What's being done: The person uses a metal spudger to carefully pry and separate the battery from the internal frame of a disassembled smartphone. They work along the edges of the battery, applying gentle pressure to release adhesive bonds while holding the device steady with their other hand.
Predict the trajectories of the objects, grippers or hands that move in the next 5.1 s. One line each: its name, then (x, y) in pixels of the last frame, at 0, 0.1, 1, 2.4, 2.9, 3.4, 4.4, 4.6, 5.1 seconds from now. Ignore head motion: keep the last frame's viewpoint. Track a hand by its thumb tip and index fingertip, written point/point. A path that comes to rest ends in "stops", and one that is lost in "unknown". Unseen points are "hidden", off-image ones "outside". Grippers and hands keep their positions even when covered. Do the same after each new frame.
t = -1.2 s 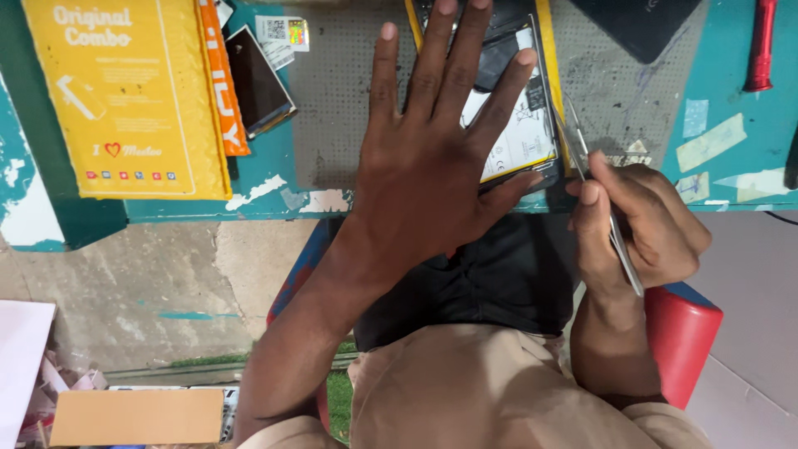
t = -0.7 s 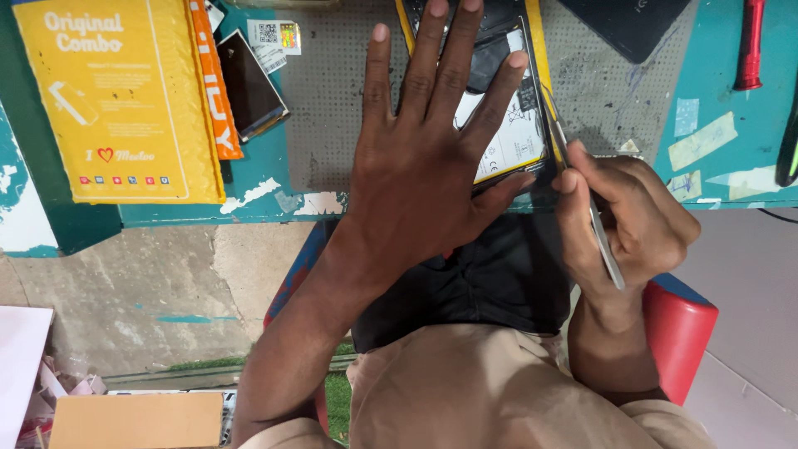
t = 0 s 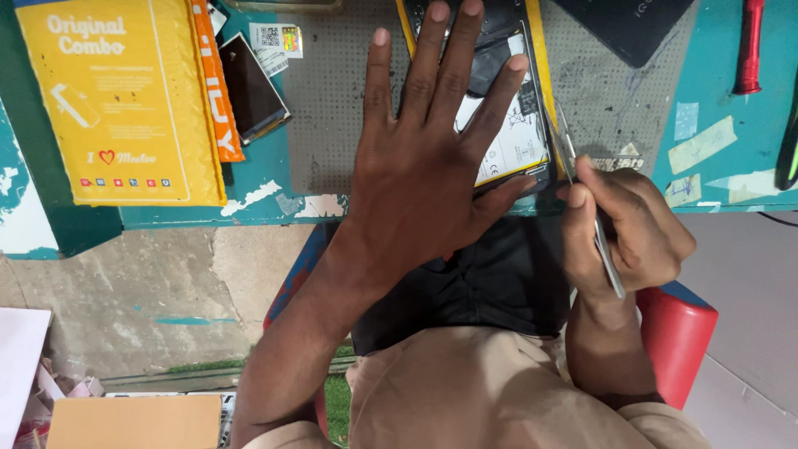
metal tweezers: (583, 200) (582, 198) (569, 192) (575, 190) (605, 211) (628, 223) (678, 212) (674, 209) (618, 187)
left hand: (537, 180)/(516, 58) (534, 178)/(517, 56) (532, 179)/(516, 56) (533, 180)/(515, 56) (536, 186)/(518, 62) (540, 174)/(538, 79) (572, 141)/(551, 129) (542, 96)/(520, 84) (518, 86)/(517, 10)
right hand: (578, 175)/(588, 160) (576, 176)/(585, 161) (559, 163)/(572, 150) (566, 162)/(578, 144) (596, 190)/(604, 171) (638, 220)/(633, 193) (691, 210)/(683, 180) (675, 202)/(677, 177) (599, 158)/(621, 140)

